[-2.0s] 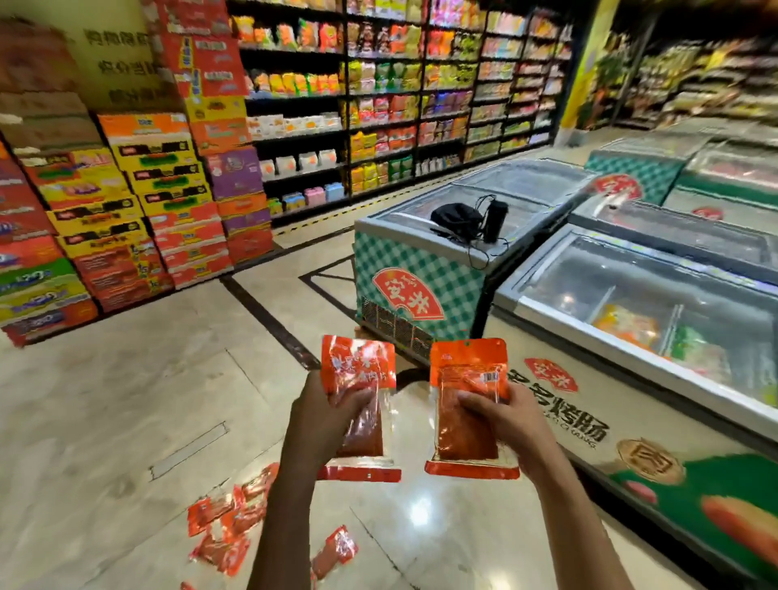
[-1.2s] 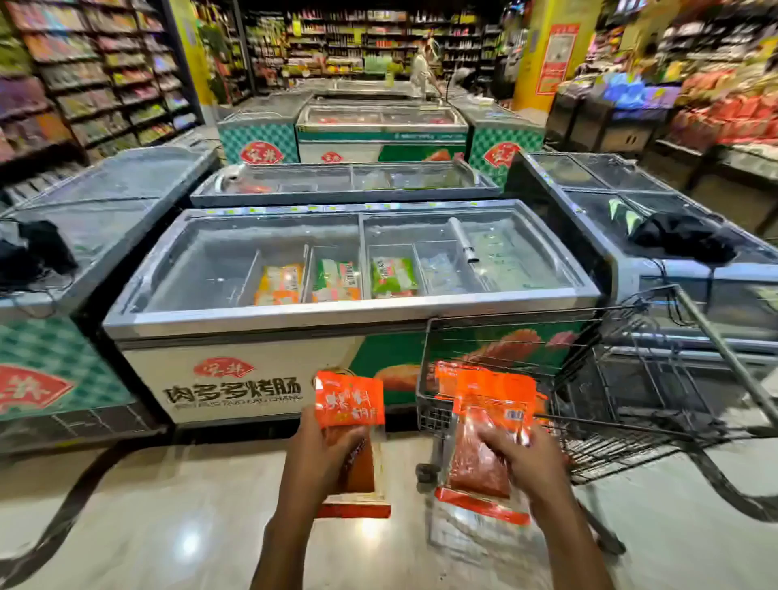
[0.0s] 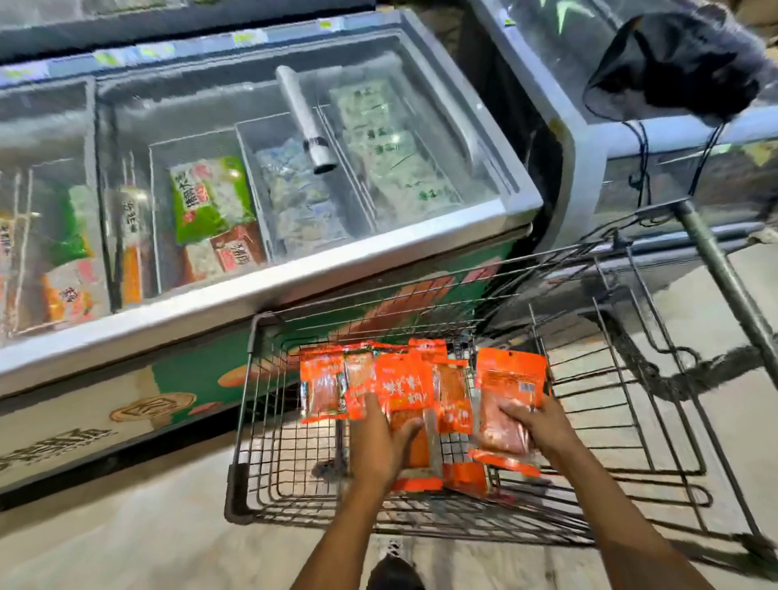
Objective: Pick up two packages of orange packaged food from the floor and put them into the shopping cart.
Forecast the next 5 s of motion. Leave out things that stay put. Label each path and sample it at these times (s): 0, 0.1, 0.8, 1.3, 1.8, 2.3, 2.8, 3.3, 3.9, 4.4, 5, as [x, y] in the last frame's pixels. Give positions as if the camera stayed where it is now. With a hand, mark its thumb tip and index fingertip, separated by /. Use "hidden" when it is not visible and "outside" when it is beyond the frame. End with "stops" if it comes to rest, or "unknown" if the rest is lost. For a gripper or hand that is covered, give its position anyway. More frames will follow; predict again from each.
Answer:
orange snack packet: [408, 421] [413, 409] [408, 441] [412, 439] [412, 446] hidden hidden hidden hidden hidden hidden
orange snack packet: [507, 410] [489, 408] [455, 448] [454, 444] [457, 452] hidden hidden hidden hidden hidden hidden
left hand: [425, 415]/[390, 397] [425, 406]/[393, 388] [415, 437]/[394, 423] [417, 425]/[387, 409] [389, 345]/[357, 321] unknown
right hand: [496, 406]/[500, 397] [480, 403]/[484, 395] [446, 442]/[456, 444] [448, 425]/[465, 421] [423, 346]/[445, 331] outside unknown

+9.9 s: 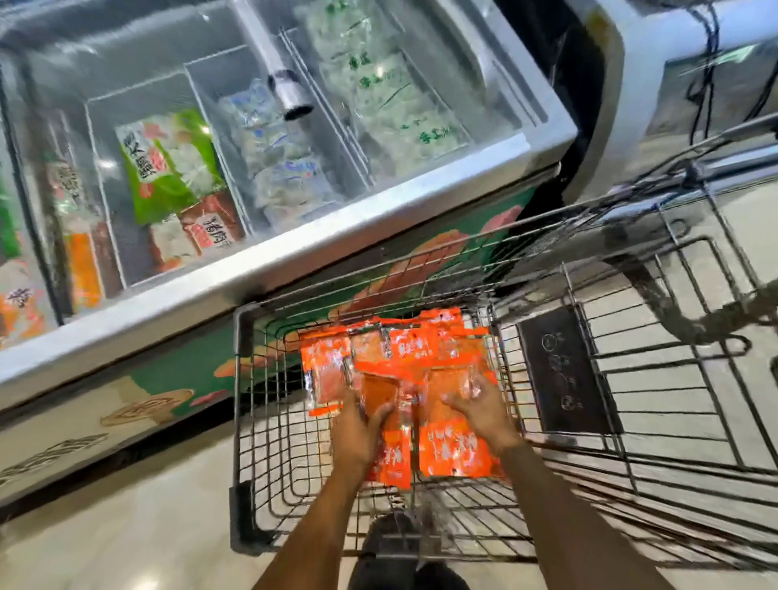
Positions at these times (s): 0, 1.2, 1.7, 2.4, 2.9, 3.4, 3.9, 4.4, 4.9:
orange snack packet: [383, 425] [383, 435] outside hidden hidden hidden hidden hidden hidden
orange snack packet: [453, 420] [428, 429] outside hidden hidden hidden hidden hidden hidden
left hand: [397, 399]/[372, 395] [373, 394]/[337, 382] [325, 446]/[222, 403] unknown
right hand: [436, 400]/[456, 387] [415, 388]/[445, 372] [379, 465]/[432, 381] unknown

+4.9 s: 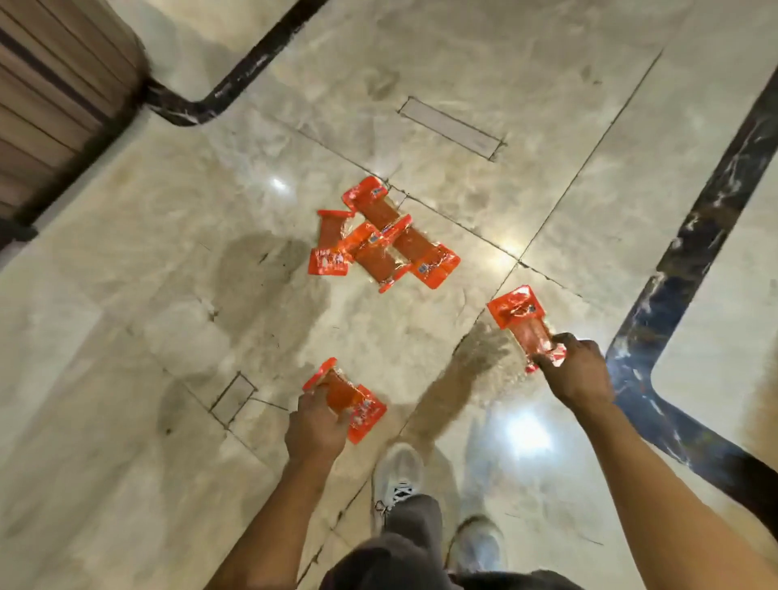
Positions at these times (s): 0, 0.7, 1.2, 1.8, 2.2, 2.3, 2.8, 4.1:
orange snack packet: [344, 398] [338, 406] [363, 347] [437, 151] hidden hidden hidden hidden
orange snack packet: [528, 328] [534, 333] [544, 320] outside hidden hidden hidden hidden
left hand: [349, 410]/[326, 385] [360, 386]/[333, 402] [367, 328]/[351, 325] unknown
right hand: [529, 357]/[549, 345] [517, 333]/[538, 325] [529, 310]/[548, 299] unknown

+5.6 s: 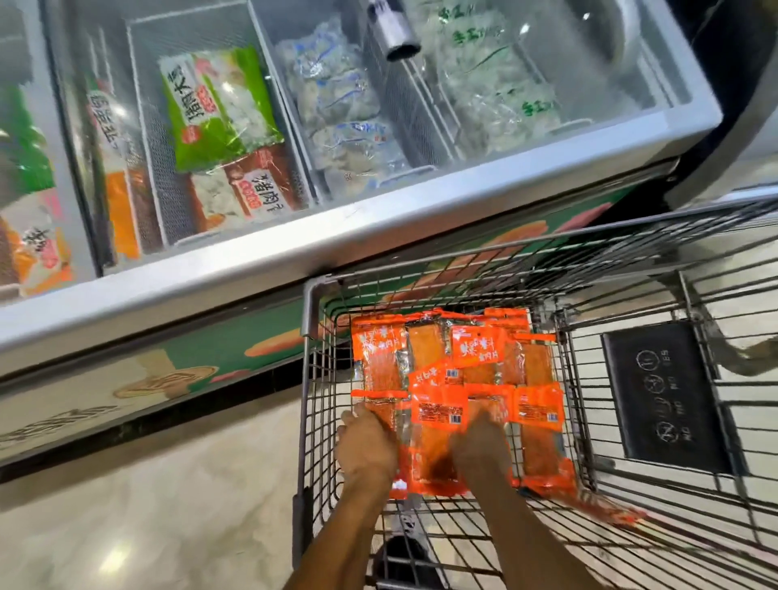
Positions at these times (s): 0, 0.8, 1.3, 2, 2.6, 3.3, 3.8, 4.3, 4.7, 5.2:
orange snack packet: [381, 440] outside hidden hidden hidden hidden hidden hidden hidden hidden
orange snack packet: [440, 438] outside hidden hidden hidden hidden hidden hidden hidden hidden

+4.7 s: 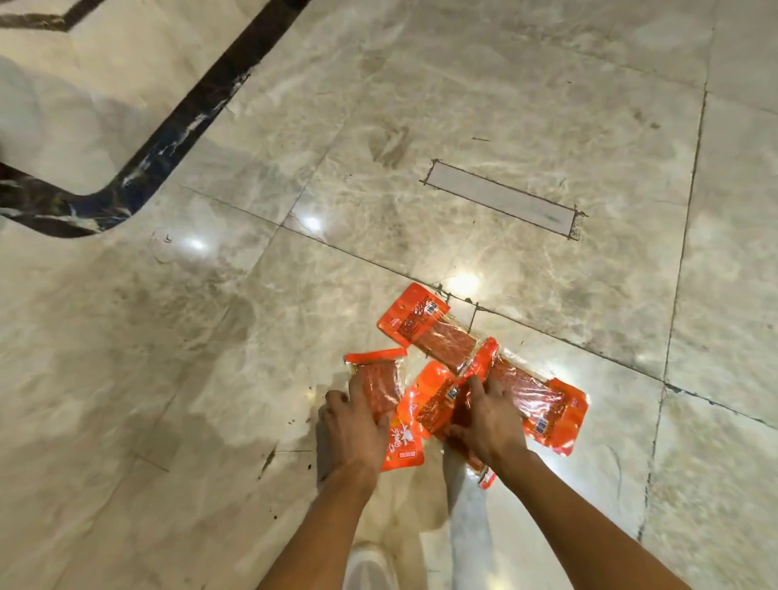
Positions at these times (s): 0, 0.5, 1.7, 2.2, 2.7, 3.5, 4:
orange snack packet: [455, 421] [491, 405] hidden hidden hidden hidden hidden
left hand: [391, 414]/[356, 382] [391, 395]/[376, 374] unknown
right hand: [444, 433]/[469, 387] [473, 396]/[496, 382] unknown

